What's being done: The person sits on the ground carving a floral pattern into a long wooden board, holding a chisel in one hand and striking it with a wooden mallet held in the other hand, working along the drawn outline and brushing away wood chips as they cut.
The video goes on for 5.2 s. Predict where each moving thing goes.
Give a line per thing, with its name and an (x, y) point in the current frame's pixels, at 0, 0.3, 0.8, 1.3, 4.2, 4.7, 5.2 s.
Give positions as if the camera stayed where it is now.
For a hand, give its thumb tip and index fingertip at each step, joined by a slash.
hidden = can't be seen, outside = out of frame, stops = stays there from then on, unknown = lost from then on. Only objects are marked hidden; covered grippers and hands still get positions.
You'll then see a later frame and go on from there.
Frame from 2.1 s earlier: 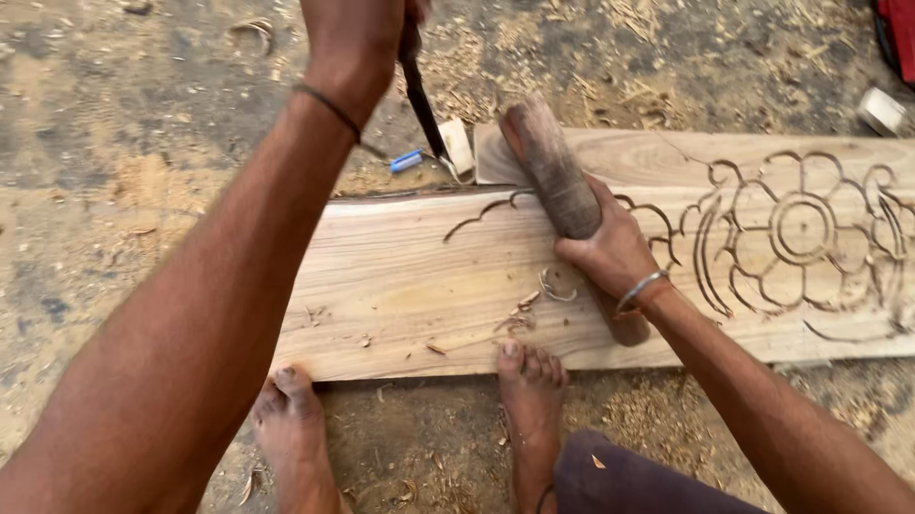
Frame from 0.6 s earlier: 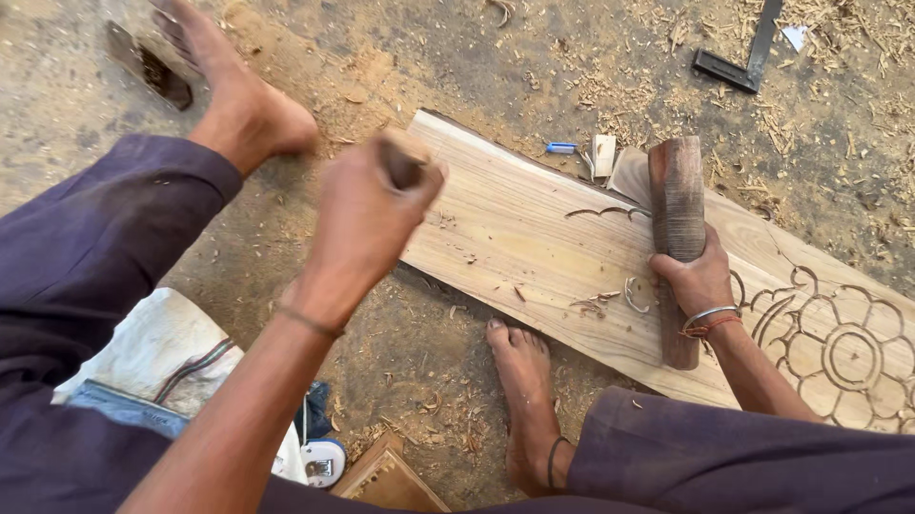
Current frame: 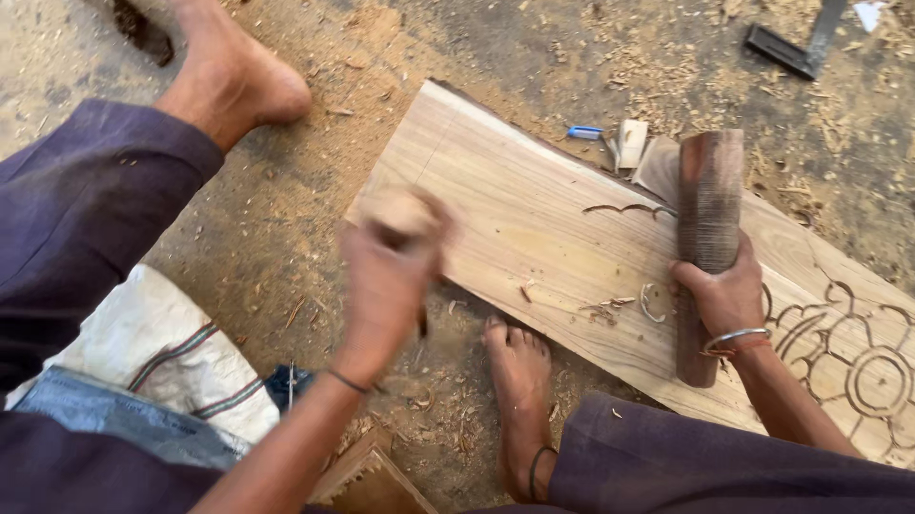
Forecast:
wood-handled carving chisel: (410, 250) (337, 180) (373, 167) (395, 156) (353, 196) (353, 221) (362, 202)
left hand: (448, 219)/(436, 232) (317, 106)/(326, 126) (403, 104)/(395, 140) (441, 107)/(438, 134) (330, 138)/(336, 170) (329, 166)/(342, 197) (350, 148)/(352, 170)

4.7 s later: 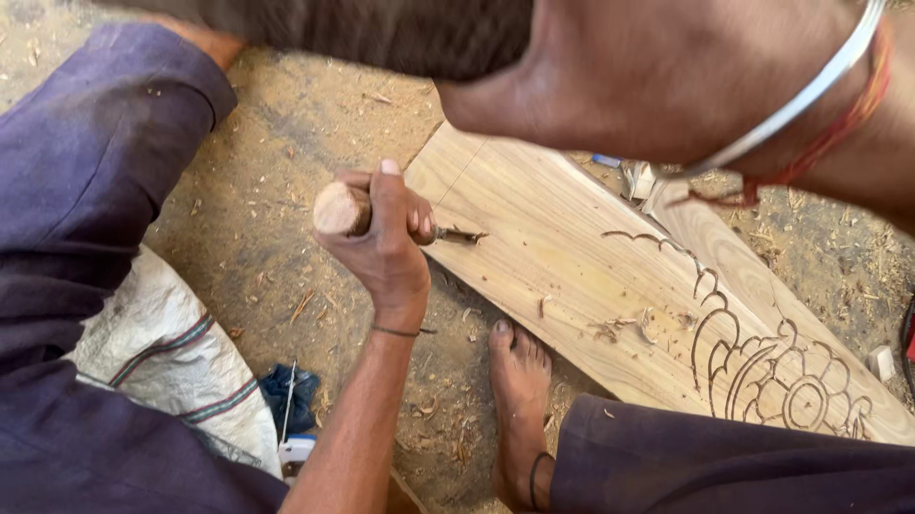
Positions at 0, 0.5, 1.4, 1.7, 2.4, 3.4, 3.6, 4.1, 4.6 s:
wood-handled carving chisel: (403, 223) (416, 204) (414, 248) (404, 249) (391, 261) (412, 259) (418, 259) (422, 257) (430, 251)
wooden block mallet: hidden hidden (522, 133) (294, 145) (258, 203) (279, 203) (521, 155) (321, 175) (567, 177)
left hand: (388, 162)/(394, 196) (413, 146)/(409, 170) (392, 210)/(389, 221) (399, 217)/(398, 231) (394, 227)/(391, 232) (402, 231)/(407, 243) (402, 235)/(401, 237) (409, 224)/(404, 230) (421, 224)/(420, 232)

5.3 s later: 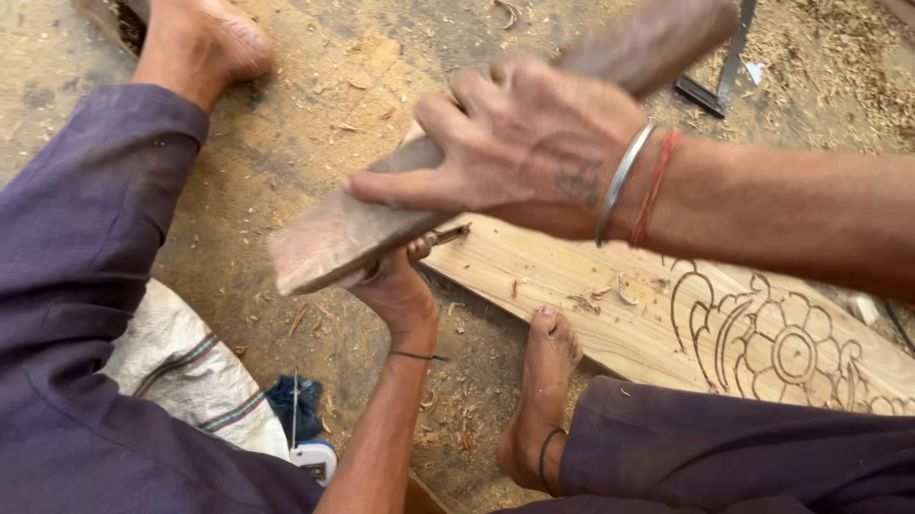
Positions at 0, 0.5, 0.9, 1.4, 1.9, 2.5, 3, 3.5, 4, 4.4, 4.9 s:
wood-handled carving chisel: (407, 250) (395, 233) (390, 216) (396, 198) (403, 177) (407, 160) (413, 162) (344, 155) (385, 233) (417, 269) hidden
wooden block mallet: (493, 146) (345, 132) (385, 102) (393, 80) (419, 76) (432, 58) (441, 45) (496, 38) (534, 116) (504, 163) (401, 269)
left hand: (392, 230)/(382, 231) (390, 198)/(388, 213) (386, 180)/(383, 201) (387, 156)/(386, 182) (389, 118)/(386, 151) (396, 97)/(390, 120) (402, 101)/(396, 123) (301, 79)/(310, 112) (346, 193)/(352, 213) (427, 262)/(418, 258) (425, 287)/(408, 284)
right hand: (415, 168)/(298, 176) (463, 146)/(379, 148) (418, 116)/(320, 59) (430, 122)/(408, 63) (484, 100)/(509, 91) (501, 82)/(513, 80) (483, 70)/(507, 62) (484, 113)/outside (542, 167)/(553, 86) (528, 206)/(486, 100) (448, 239)/(351, 175)

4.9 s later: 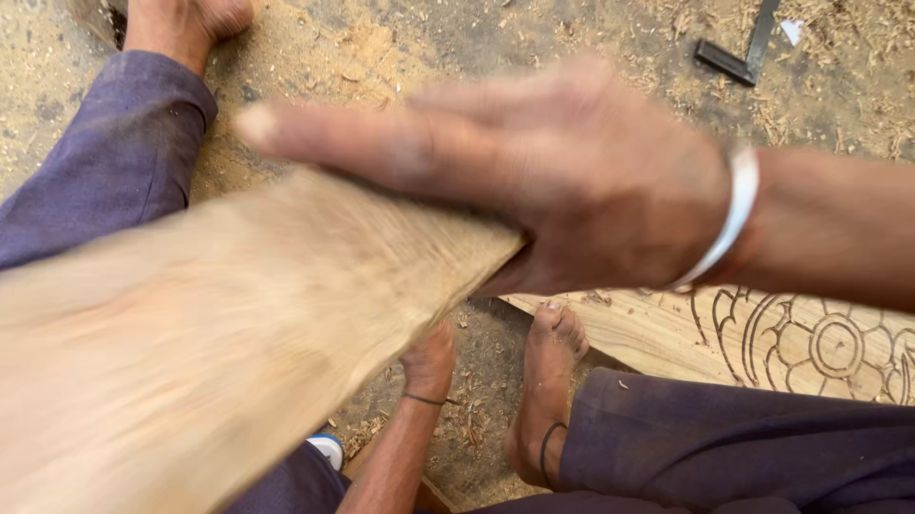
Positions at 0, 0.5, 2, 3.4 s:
wood-handled carving chisel: hidden hidden (426, 238) (410, 197)
wooden block mallet: (357, 271) (369, 296) (495, 128) (353, 65)
left hand: (431, 279)/(416, 277) (432, 275)/(408, 271) (424, 230)/(413, 221) (420, 174)/(418, 190)
right hand: (413, 237)/(291, 176) (433, 218)/(343, 215) (464, 131)/(376, 127) (423, 111)/(382, 26)

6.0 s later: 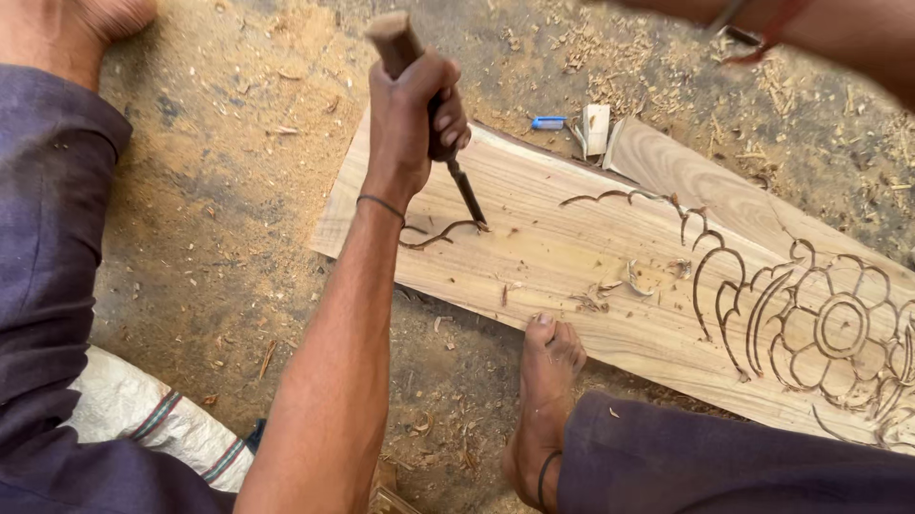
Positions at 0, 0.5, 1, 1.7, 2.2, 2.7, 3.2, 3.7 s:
wood-handled carving chisel: (435, 126) (454, 116) (464, 113) (363, 128) (391, 222) (396, 279) (404, 296) hidden
wooden block mallet: hidden hidden hidden (682, 56) (636, 43) (441, 231) (562, 188) (363, 306)
left hand: (450, 67)/(438, 94) (474, 55)/(460, 77) (486, 52)/(472, 67) (354, 42)/(359, 81) (369, 180)/(375, 190) (433, 236)/(431, 239) (434, 259)/(418, 248) (418, 278)/(379, 258)

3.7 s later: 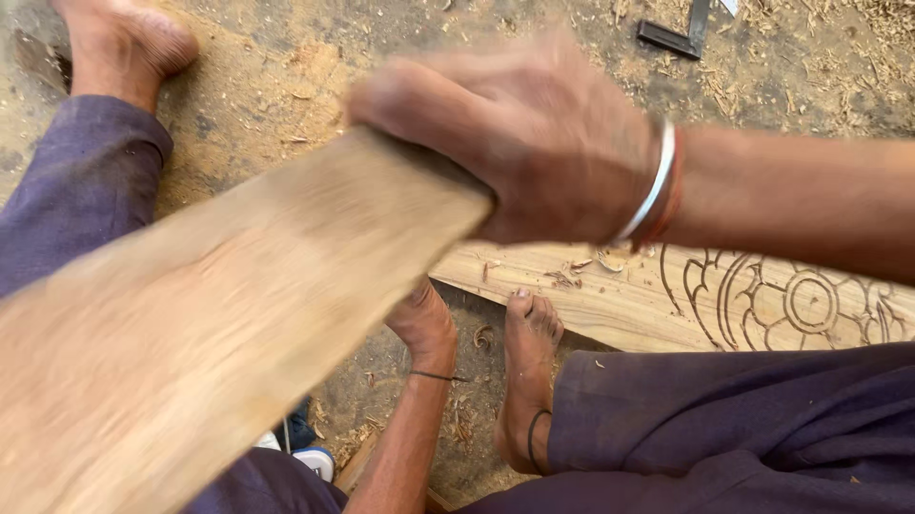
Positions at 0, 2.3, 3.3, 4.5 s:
wooden block mallet: (357, 236) hidden (371, 75) (370, 91)
left hand: (414, 265)/(381, 255) (407, 166)/(403, 181) (382, 177)/(376, 199) (382, 184)/(384, 201)

